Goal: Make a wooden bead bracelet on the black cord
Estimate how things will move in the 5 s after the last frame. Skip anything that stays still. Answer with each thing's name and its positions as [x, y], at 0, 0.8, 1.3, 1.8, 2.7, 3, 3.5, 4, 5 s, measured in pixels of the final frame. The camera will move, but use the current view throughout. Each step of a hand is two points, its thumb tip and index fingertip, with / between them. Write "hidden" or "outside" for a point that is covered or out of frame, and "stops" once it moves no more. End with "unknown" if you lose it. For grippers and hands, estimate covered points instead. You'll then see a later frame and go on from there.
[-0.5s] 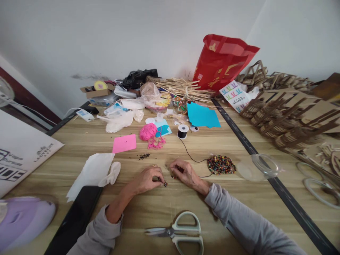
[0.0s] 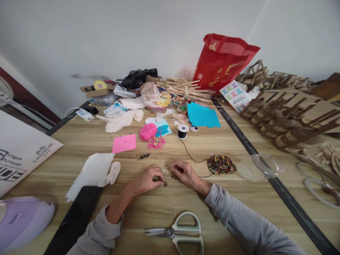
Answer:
small wooden bead: hidden [164, 182] [164, 182] [163, 174] [166, 170] stops
left hand: [163, 182]/[164, 185] [163, 181]/[165, 184] [163, 182]/[165, 184] [163, 175]/[164, 176] [166, 172]/[166, 171] stops

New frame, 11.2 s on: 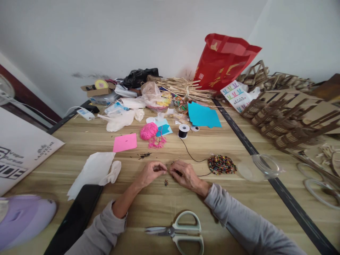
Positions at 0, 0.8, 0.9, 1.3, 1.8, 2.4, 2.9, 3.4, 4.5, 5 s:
black cord strung with wooden beads: [173, 175] [173, 175] [172, 175] [172, 175] [172, 176] [171, 175] [171, 175] [172, 174] [172, 166] [172, 164]
left hand: [167, 172]/[166, 171] [167, 173]/[167, 172] [168, 173]/[168, 173] [167, 173]/[167, 172] [168, 173]/[167, 174] [168, 171]/[166, 172] [168, 171]/[168, 171] [171, 173]/[172, 174] [167, 167]/[166, 170] [166, 165]/[164, 167]
right hand: [171, 171]/[170, 174] [171, 171]/[170, 175] [171, 171]/[170, 174] [169, 173]/[168, 174] [169, 174]/[168, 175] [172, 172]/[171, 169] [170, 171]/[170, 173] [171, 171]/[170, 171] [180, 171]/[179, 174] [185, 168]/[183, 171]

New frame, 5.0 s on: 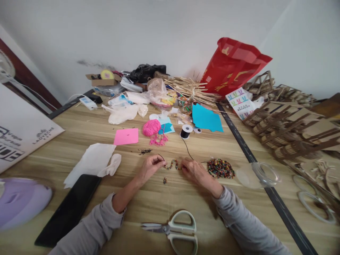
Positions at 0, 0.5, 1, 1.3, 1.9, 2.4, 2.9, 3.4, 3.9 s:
left hand: [167, 163]/[165, 165] [158, 153]/[156, 155] [155, 151]/[153, 154] [156, 151]/[154, 155] [159, 152]/[157, 154] [158, 153]/[156, 155] [158, 153]/[156, 155] [156, 151]/[156, 153] [156, 151]/[154, 152]
right hand: [185, 168]/[182, 171] [184, 164]/[181, 166] [184, 160]/[183, 162] [183, 161]/[182, 163] [182, 161]/[183, 165] [186, 162]/[181, 160] [183, 160]/[181, 163] [184, 162]/[182, 163] [185, 162]/[184, 164]

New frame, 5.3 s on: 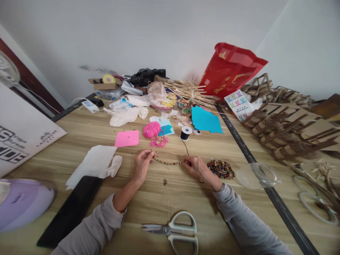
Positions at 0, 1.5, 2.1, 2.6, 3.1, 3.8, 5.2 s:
black cord strung with wooden beads: [167, 164] [167, 163] [168, 161] [169, 162] [166, 174] [166, 173] [163, 167]
left hand: [155, 152]/[154, 153] [155, 153]/[154, 155] [154, 153]/[154, 154] [156, 153]/[155, 154] [172, 160]/[170, 162] stops
right hand: [185, 163]/[184, 166] [186, 163]/[184, 165] [188, 162]/[185, 163] [186, 161]/[184, 161] [176, 164]/[175, 165] [174, 159]/[173, 161] [172, 158]/[171, 159]

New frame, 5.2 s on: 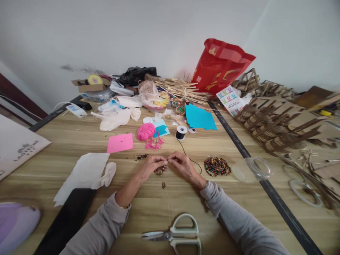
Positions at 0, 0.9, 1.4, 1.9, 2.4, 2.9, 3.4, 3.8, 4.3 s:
right hand: [169, 161]/[168, 162] [184, 154]/[181, 152] [170, 165]/[166, 165] [170, 165]/[168, 168] [173, 162]/[172, 165] [172, 163]/[172, 164] [171, 163]/[171, 164] [174, 161]/[171, 163] [174, 161]/[170, 161]

